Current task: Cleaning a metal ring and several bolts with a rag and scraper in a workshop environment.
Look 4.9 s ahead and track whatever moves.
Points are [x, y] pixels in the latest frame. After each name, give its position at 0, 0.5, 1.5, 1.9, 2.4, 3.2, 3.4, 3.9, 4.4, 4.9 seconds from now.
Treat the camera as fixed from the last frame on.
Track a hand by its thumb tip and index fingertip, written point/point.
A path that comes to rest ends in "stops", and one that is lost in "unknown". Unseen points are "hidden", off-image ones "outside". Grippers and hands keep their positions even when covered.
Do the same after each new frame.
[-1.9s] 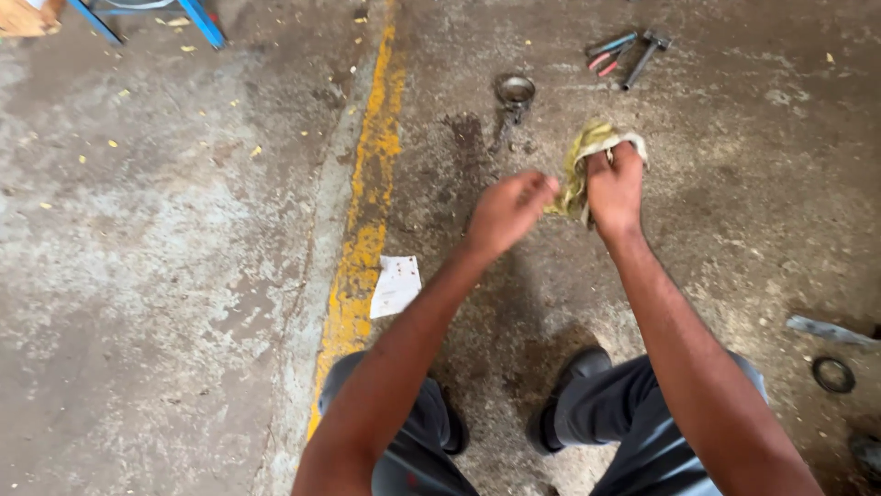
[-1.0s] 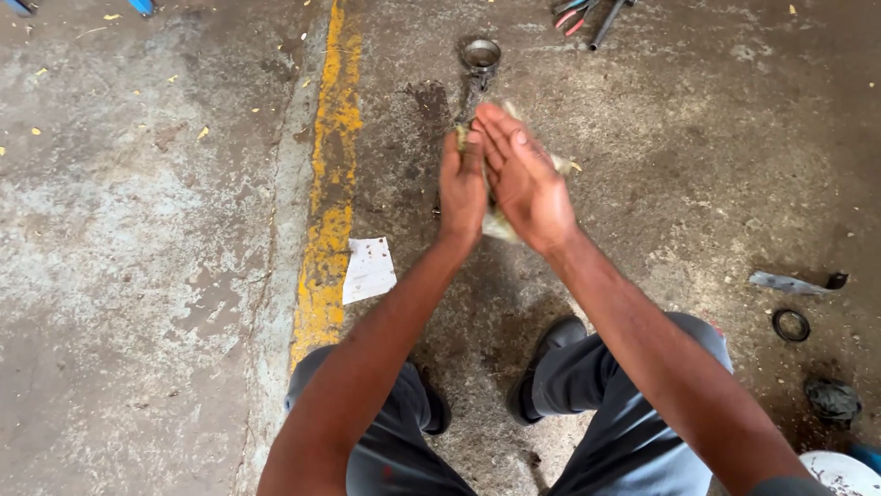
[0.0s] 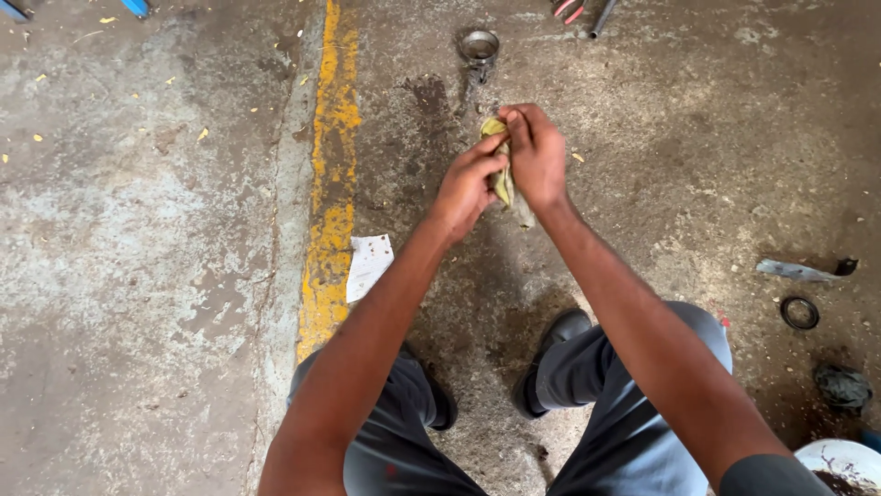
stained yellowish rag: [502, 168] [476, 181] [520, 146] [511, 148] [518, 166] [544, 205] [537, 209] [523, 180] [521, 191] [516, 204]
dark metal bearing cage ring: hidden hidden hidden hidden hidden [485, 229] [485, 229] [474, 217] [458, 156] [466, 131]
left hand: [500, 149]/[507, 135] [457, 131]/[468, 141] [525, 164]/[524, 165] [516, 153]/[521, 132] [492, 166]/[507, 131] [485, 221]/[477, 198] [491, 242]/[484, 190] [478, 245]/[471, 190] [446, 188]/[448, 182] [466, 244]/[464, 232]
right hand: [518, 120]/[502, 116] [472, 148]/[464, 127] [536, 111]/[521, 101] [531, 115]/[514, 113] [533, 124]/[514, 115] [533, 180]/[536, 178] [522, 185]/[527, 181] [501, 158]/[505, 154] [500, 174]/[501, 169] [492, 188]/[496, 183]

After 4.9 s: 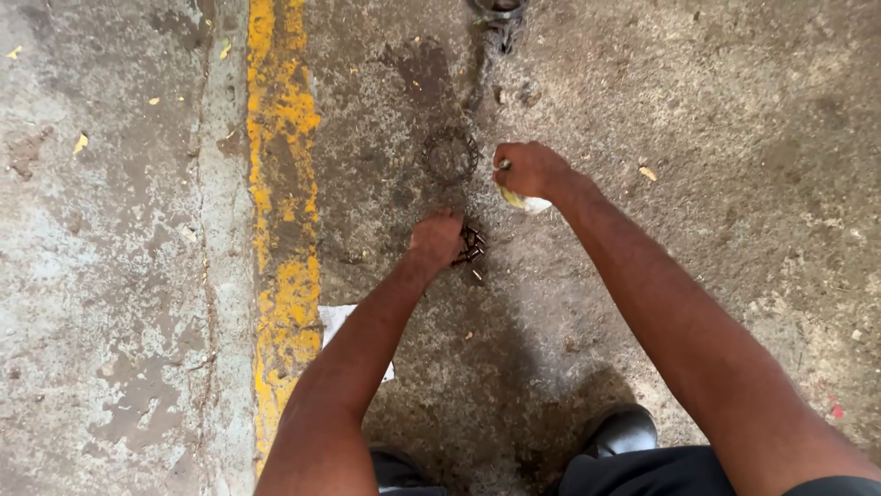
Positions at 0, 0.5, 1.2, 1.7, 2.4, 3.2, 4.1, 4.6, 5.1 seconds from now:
stained yellowish rag: [524, 201] [527, 194] [513, 129] [494, 134] [467, 95] [470, 127] [444, 149] [468, 148] [443, 158]
left hand: [458, 239]/[456, 223] [459, 244]/[451, 233] [489, 109]/[498, 93] [478, 117]/[498, 126] [467, 86]/[473, 87] [467, 124]/[468, 124] [432, 145]/[436, 127] [459, 135]/[467, 130] [441, 144]/[443, 139]
right hand: [494, 180]/[499, 170] [499, 173]/[502, 165] [523, 84]/[522, 79] [512, 97]/[507, 71] [501, 95]/[487, 87] [496, 111]/[486, 111] [503, 131]/[496, 116] [489, 135]/[476, 121] [497, 126]/[489, 114]

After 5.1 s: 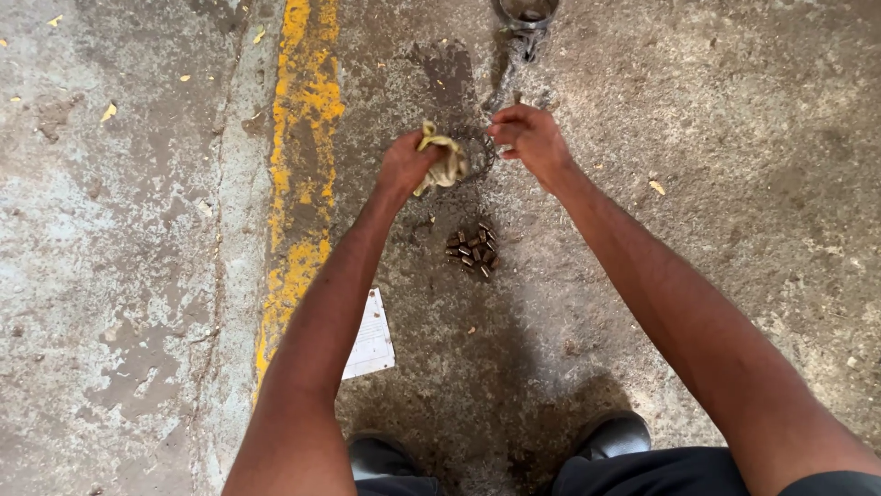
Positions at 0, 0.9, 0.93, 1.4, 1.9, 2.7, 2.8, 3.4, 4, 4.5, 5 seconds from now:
stained yellowish rag: [442, 160] [527, 164] [527, 160] [527, 188] [518, 174] [508, 152] [503, 151] [503, 139] stops
left hand: [441, 146]/[443, 142] [429, 228]/[414, 231] [432, 234]/[417, 233] [430, 243]/[424, 242] [449, 240]/[437, 223] [476, 159]/[468, 120] [488, 147]/[477, 97] [490, 117]/[477, 71] [488, 115]/[481, 107] [480, 103]/[479, 102] [480, 107]/[483, 122]
right hand: [497, 130]/[490, 119] [532, 116]/[525, 128] [531, 123]/[524, 132] [514, 145]/[510, 155] [518, 140]/[512, 142] [532, 139]/[521, 120] [519, 130]/[505, 115] [512, 99]/[497, 88] [504, 97]/[499, 90] [507, 102]/[492, 100] [508, 108]/[492, 109]

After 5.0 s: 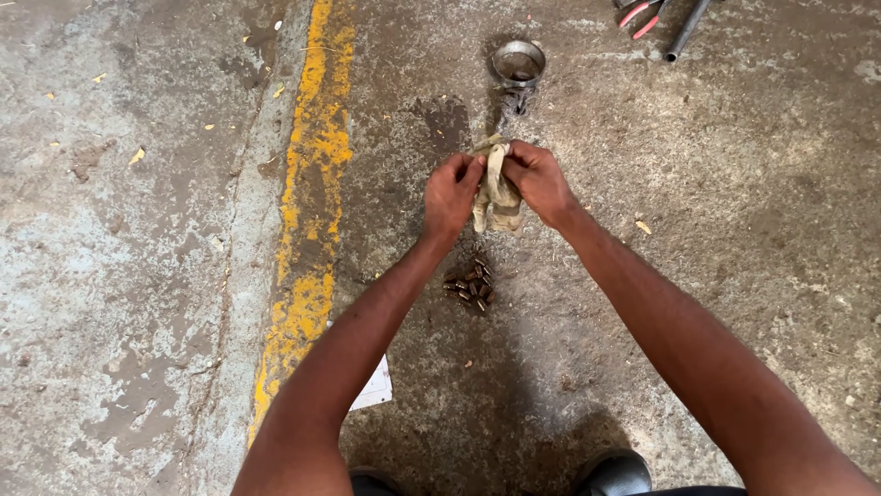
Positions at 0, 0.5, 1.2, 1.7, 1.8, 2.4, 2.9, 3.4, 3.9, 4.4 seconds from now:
stained yellowish rag: [497, 186] [500, 179] [497, 179] [493, 172] [493, 169] [512, 173] [497, 184] [525, 180] [502, 181] [500, 180]
small steel bearing roller: hidden [476, 152] [486, 155] [479, 154] [480, 155] [478, 153] [464, 170] [451, 187] stops
left hand: [478, 160]/[480, 174] [465, 144]/[473, 153] [476, 146]/[481, 159] [476, 152]/[483, 155] [475, 153]/[483, 156] [465, 152]/[477, 145] [479, 161]/[486, 164] [450, 176]/[452, 165] [424, 269]/[427, 263] [425, 285]/[436, 267]
right hand: [503, 162]/[489, 163] [517, 152]/[502, 140] [507, 153]/[488, 140] [500, 154]/[493, 160] [502, 152]/[496, 158] [521, 153]/[504, 140] [509, 151]/[493, 153] [544, 149]/[529, 150] [519, 150]/[508, 151] [517, 151]/[505, 154]

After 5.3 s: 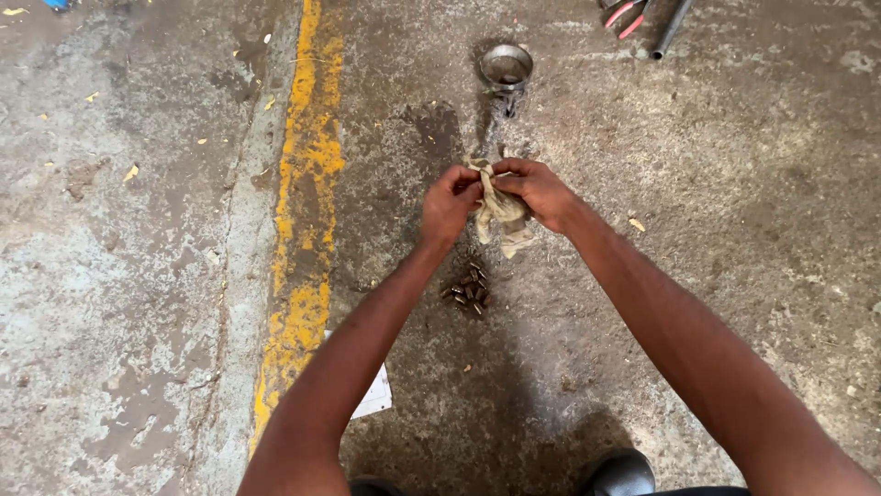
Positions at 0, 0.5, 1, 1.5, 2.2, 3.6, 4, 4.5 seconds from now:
stained yellowish rag: [500, 207] [498, 199] [489, 195] [490, 168] [492, 175] [488, 185] [469, 192] [472, 202]
left hand: [480, 185]/[481, 180] [473, 182]/[477, 177] [487, 171]/[484, 167] [478, 157]/[478, 137] [491, 160]/[484, 150] [479, 162]/[480, 160] [459, 146]/[467, 159] [474, 149]/[476, 153]
right hand: [497, 179]/[486, 175] [509, 165]/[501, 167] [503, 176]/[492, 166] [515, 149]/[504, 135] [505, 164]/[493, 149] [496, 169]/[490, 166] [487, 157]/[476, 157] [496, 145]/[471, 166]

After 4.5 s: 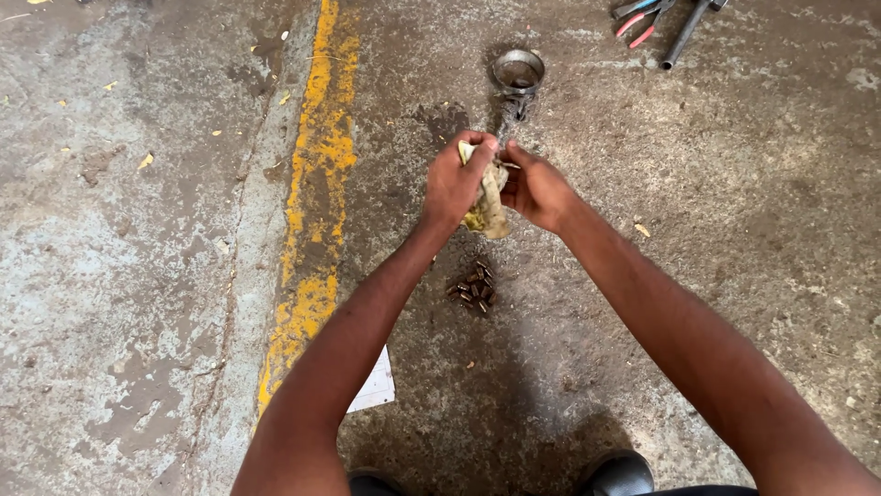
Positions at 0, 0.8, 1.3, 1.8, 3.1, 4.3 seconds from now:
stained yellowish rag: [486, 197] [472, 193] [463, 200] [452, 198] [563, 236] [528, 248]
left hand: [491, 143]/[491, 148] [457, 162]/[466, 151] [465, 166]/[478, 147] [450, 152]/[458, 146] [429, 226]/[432, 225] [434, 290]/[432, 283]
right hand: [512, 140]/[486, 160] [497, 168]/[492, 175] [489, 189]/[478, 194] [493, 207]/[483, 207] [538, 199]/[546, 206] [511, 227]/[517, 224]

